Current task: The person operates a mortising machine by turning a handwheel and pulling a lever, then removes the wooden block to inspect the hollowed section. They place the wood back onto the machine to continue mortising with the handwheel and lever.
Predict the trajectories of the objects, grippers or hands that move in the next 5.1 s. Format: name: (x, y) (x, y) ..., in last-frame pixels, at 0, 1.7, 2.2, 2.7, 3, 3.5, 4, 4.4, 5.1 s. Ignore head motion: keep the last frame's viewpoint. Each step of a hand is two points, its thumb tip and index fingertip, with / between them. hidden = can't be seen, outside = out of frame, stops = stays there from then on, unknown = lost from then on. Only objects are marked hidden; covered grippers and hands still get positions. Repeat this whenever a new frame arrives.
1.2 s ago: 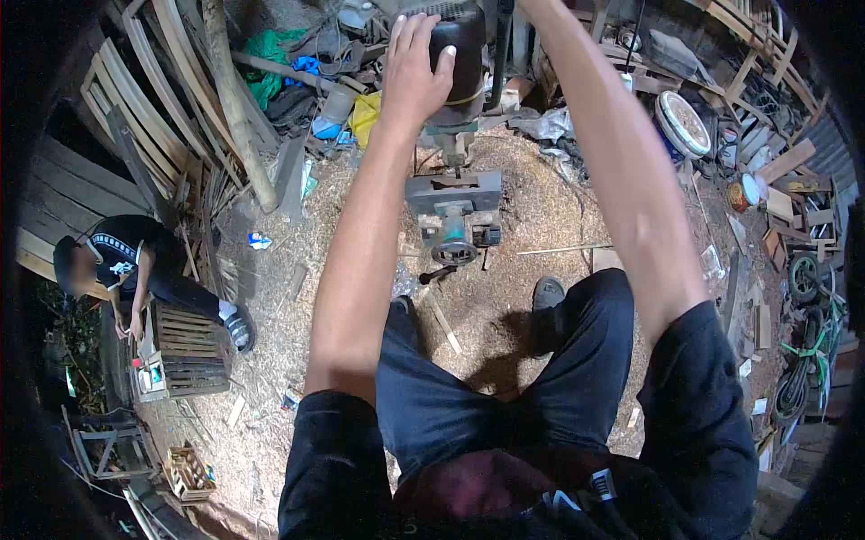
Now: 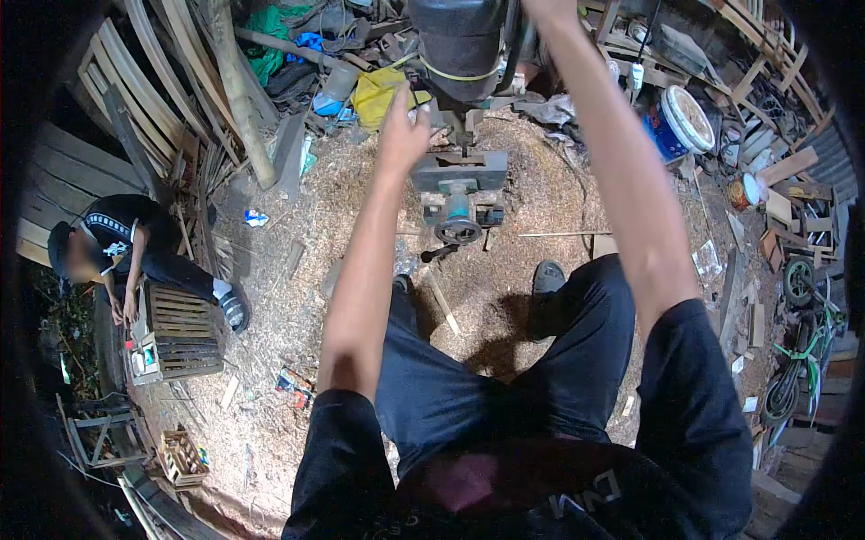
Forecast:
green feed lever with black grip: (516, 40) hidden (531, 68) (511, 132) (509, 165) (510, 165) (517, 105) (522, 136) (509, 177)
black table crank handle: (438, 252) (438, 252) (438, 252) (439, 252) (436, 253) (442, 252) (464, 250) stops

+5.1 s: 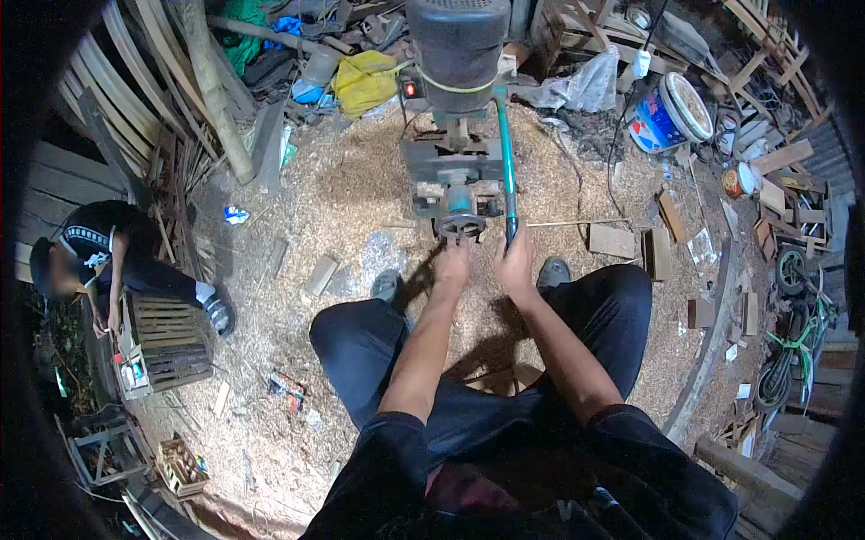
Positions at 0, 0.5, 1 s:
green feed lever with black grip: (508, 169) (539, 115) (541, 105)
black table crank handle: (456, 242) (438, 246) (429, 250)
left hand: (471, 257)/(467, 245) (438, 248)/(435, 246) (419, 250)/(412, 254)
right hand: (504, 235)/(516, 218) (556, 128)/(546, 158) (577, 89)/(561, 140)

